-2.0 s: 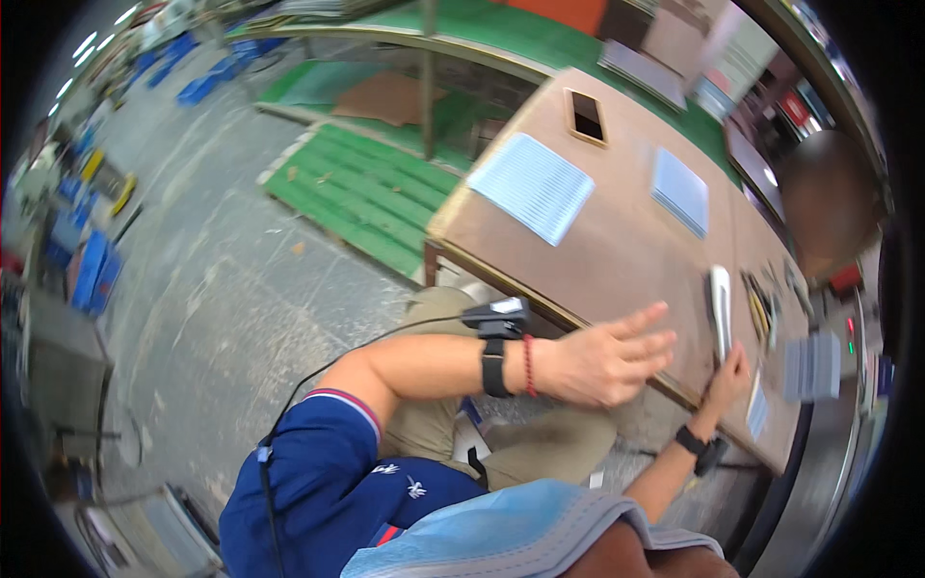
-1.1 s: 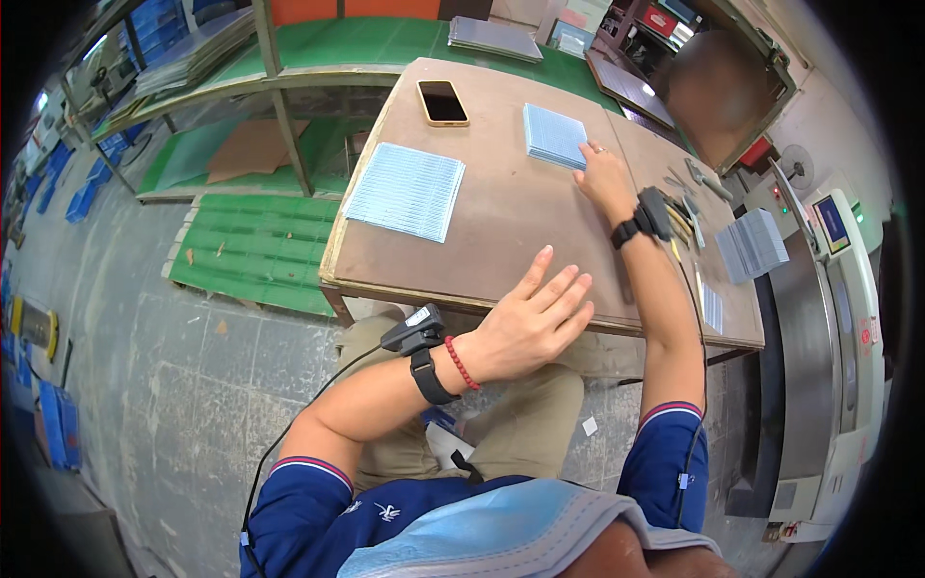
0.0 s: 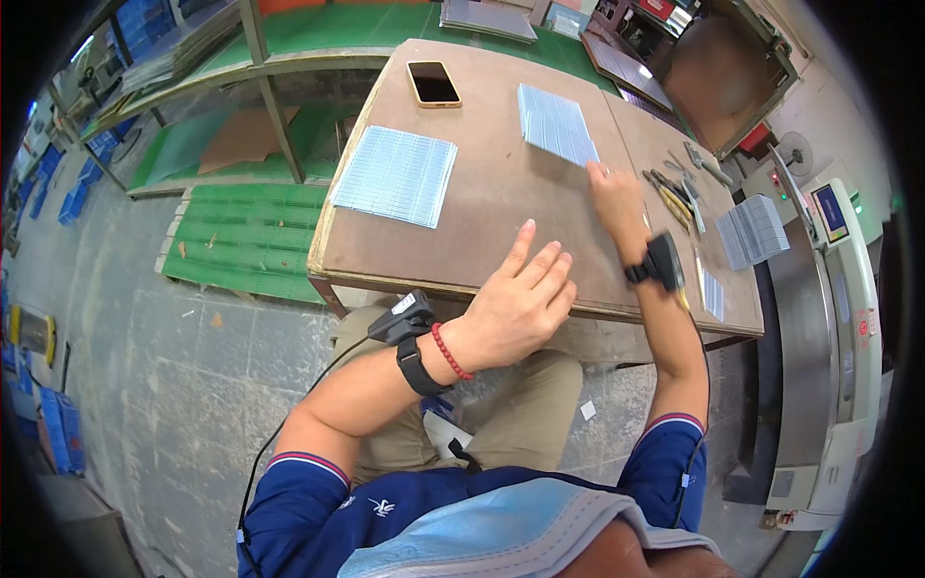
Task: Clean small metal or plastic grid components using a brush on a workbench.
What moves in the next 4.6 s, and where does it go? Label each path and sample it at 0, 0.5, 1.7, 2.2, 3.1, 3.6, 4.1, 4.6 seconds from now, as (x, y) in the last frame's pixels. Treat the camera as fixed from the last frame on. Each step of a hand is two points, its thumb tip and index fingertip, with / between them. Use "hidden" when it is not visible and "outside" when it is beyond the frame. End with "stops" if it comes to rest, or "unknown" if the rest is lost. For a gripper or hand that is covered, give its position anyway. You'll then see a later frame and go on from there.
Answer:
white-handled brush: hidden (634, 211) (614, 205) (587, 250) (577, 279) (593, 217) (585, 194) (533, 201)
light blue grid sheet: (558, 124) (557, 229) (561, 233) (552, 232) (562, 227) (557, 230) (558, 230) (551, 234)
left hand: (556, 315)/(565, 287) (543, 330)/(535, 267) (539, 336)/(551, 282) stops
right hand: (598, 181)/(594, 175) (632, 262)/(644, 246) (621, 235)/(632, 218) (611, 284)/(622, 263) (603, 310)/(615, 281) (607, 253)/(616, 231) (598, 224)/(607, 209) (560, 236)/(568, 211)

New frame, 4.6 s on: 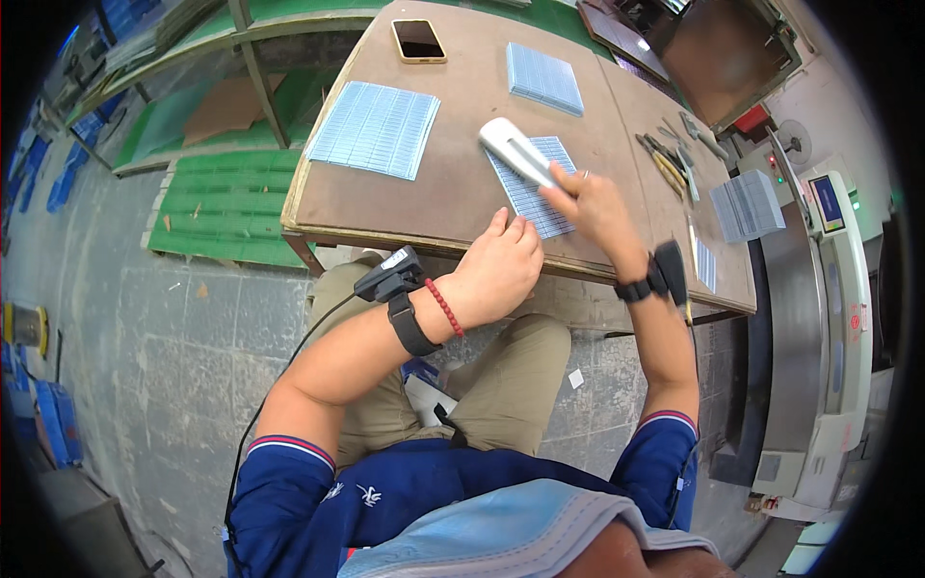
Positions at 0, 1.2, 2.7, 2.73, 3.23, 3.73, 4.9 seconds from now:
white-handled brush: (520, 156) (557, 256) (608, 153) (608, 152) (564, 144) (523, 171) (590, 190)
light blue grid sheet: (538, 189) (557, 195) (565, 193) (561, 194) (550, 190) (548, 185) (547, 197)
left hand: (521, 291)/(533, 237) (512, 284)/(523, 191) (519, 279)/(535, 206) (515, 278)/(531, 205) (525, 241)/(529, 201) (502, 252)/(507, 204) (169, 572)/outside
right hand: (548, 193)/(557, 169) (577, 303)/(588, 264) (621, 185)/(627, 178) (615, 182)/(622, 174) (589, 176)/(593, 157) (564, 208)/(567, 181) (373, 291)/(366, 293)

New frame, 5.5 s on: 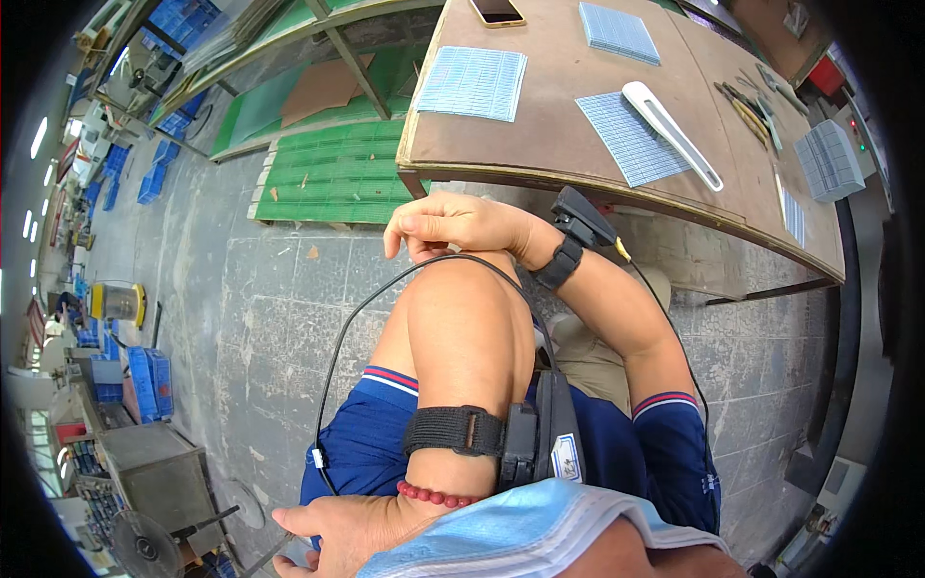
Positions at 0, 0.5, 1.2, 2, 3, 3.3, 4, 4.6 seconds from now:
white-handled brush: (671, 131) (671, 131) (671, 131) (671, 131) (671, 131) (671, 131) (666, 123) (651, 159)
left hand: (244, 413)/(235, 488) (254, 382)/(235, 448) (437, 190)/(374, 181) (266, 368)/(238, 418) (265, 501)/(277, 553) (220, 483)/(231, 517) (625, 205)/(632, 172) (617, 232)/(632, 201)
right hand: (398, 225)/(394, 260) (402, 210)/(390, 255) (510, 173)/(472, 212) (469, 186)/(441, 237) (528, 148)/(498, 179) (630, 180)/(619, 183) (688, 160)/(702, 138) (682, 225)/(683, 189)

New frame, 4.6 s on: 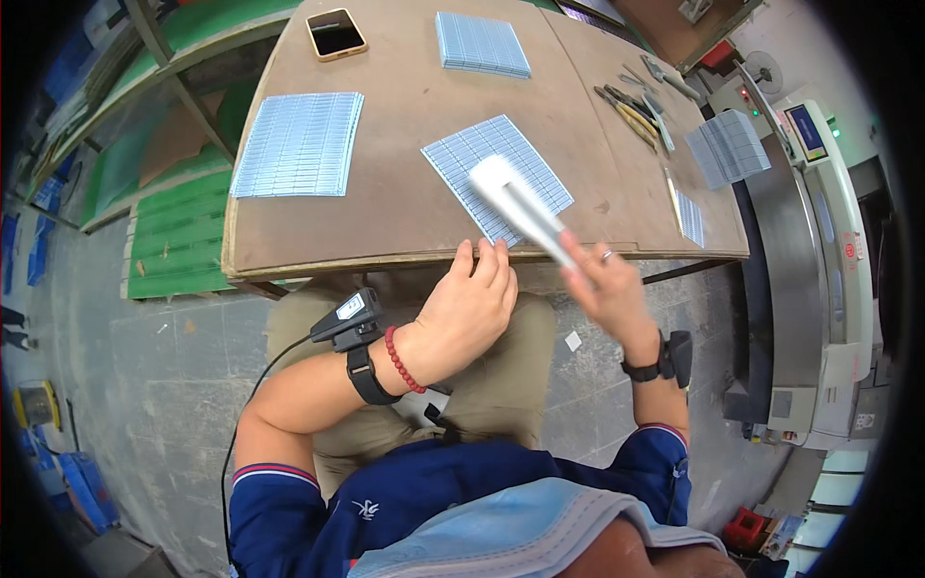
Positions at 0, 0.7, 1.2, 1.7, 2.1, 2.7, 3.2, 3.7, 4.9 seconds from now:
white-handled brush: (522, 210) (543, 228) (595, 163) (488, 184) (484, 152) (529, 141) (553, 182) (591, 194) (507, 122)
left hand: (487, 299)/(501, 261) (491, 302)/(499, 267) (490, 297)/(492, 267) (499, 294)/(498, 263) (516, 289)/(514, 252) (516, 286)/(513, 255) (499, 288)/(498, 261) (489, 285)/(492, 258) (490, 283)/(493, 256)
right hand: (564, 272)/(563, 234) (589, 282)/(587, 248) (604, 220)/(607, 190) (561, 210)/(555, 176) (549, 185)/(538, 153) (574, 187)/(566, 155) (601, 232)/(596, 199) (624, 236)/(629, 207) (544, 169)/(544, 143)

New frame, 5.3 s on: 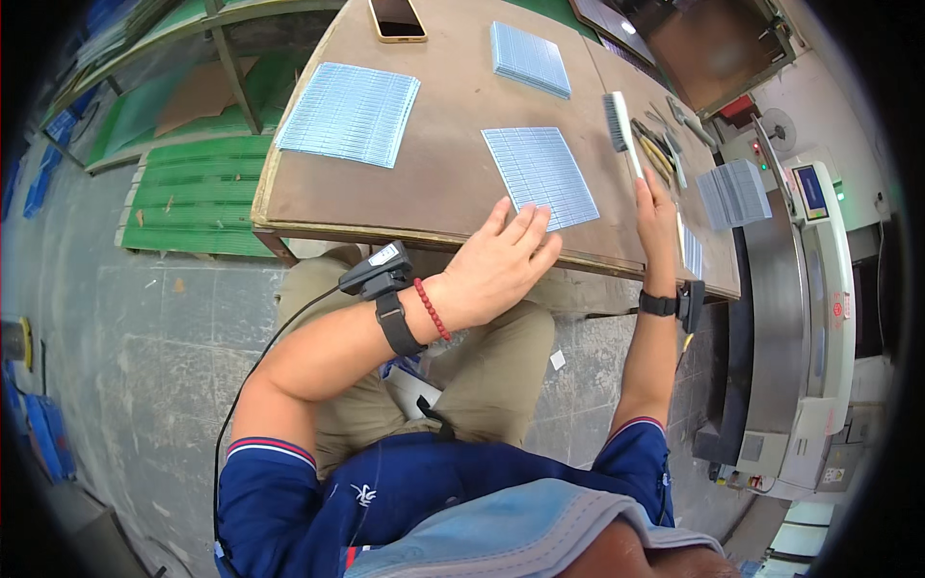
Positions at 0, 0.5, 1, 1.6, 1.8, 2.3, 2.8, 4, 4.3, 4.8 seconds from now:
white-handled brush: (623, 133) (576, 203) (532, 229) (623, 158) (610, 173) (616, 188) (544, 183) (547, 181) (570, 207) (575, 197)
light blue grid sheet: (541, 176) (540, 194) (558, 190) (553, 174) stops
left hand: (521, 280)/(547, 234) (528, 292)/(552, 259) (527, 355)/(537, 338) (529, 291)/(548, 251) (528, 292)/(546, 249) (522, 290)/(536, 241) stops
right hand: (635, 183)/(641, 168) (568, 253)/(584, 232) (565, 262)/(575, 229) (616, 190)/(621, 190) (608, 212)/(621, 203) (624, 222)/(634, 218) (573, 222)/(577, 209) (575, 217)/(579, 211) (594, 238)/(600, 228) (602, 233)/(603, 227)

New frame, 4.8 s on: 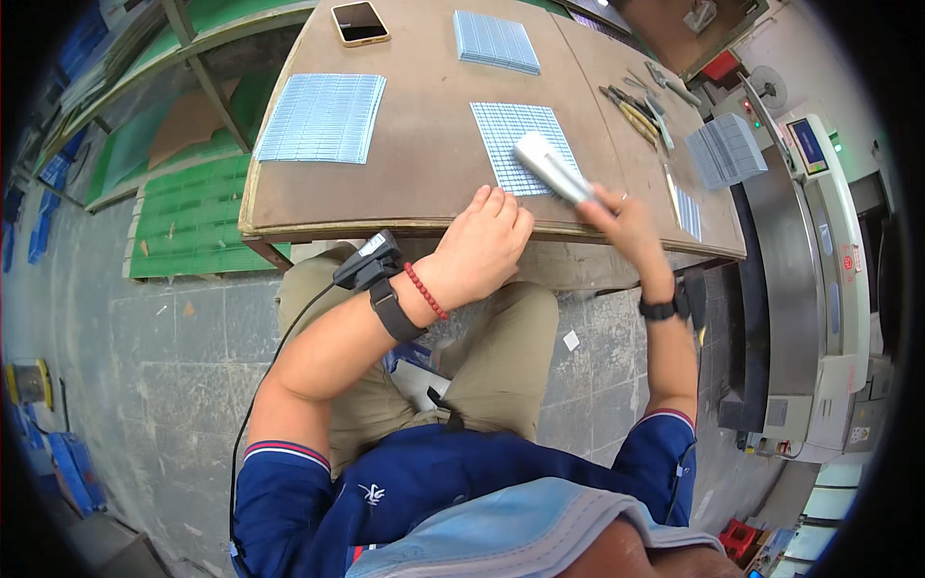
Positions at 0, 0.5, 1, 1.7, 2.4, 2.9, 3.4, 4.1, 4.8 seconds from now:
white-handled brush: (555, 171) (610, 150) (557, 122) (585, 110) (673, 137) (612, 114) stops
light blue grid sheet: (523, 146) (529, 151) (526, 151) (529, 150) (537, 150) (516, 181) (351, 127) (370, 110) (329, 116)
left hand: (509, 263)/(517, 214) (507, 261)/(519, 213) (503, 259)/(514, 213) (506, 261)/(518, 214) (565, 265)/(585, 191) (526, 234)/(548, 201) (287, 121)/(232, 97) (370, 150)/(359, 113) (361, 122)/(339, 113)
right hand: (586, 203)/(588, 197) (614, 183)/(619, 185) (572, 150)/(580, 152) (593, 136)/(605, 134) (669, 169)/(649, 163) (620, 152)/(609, 152) stops

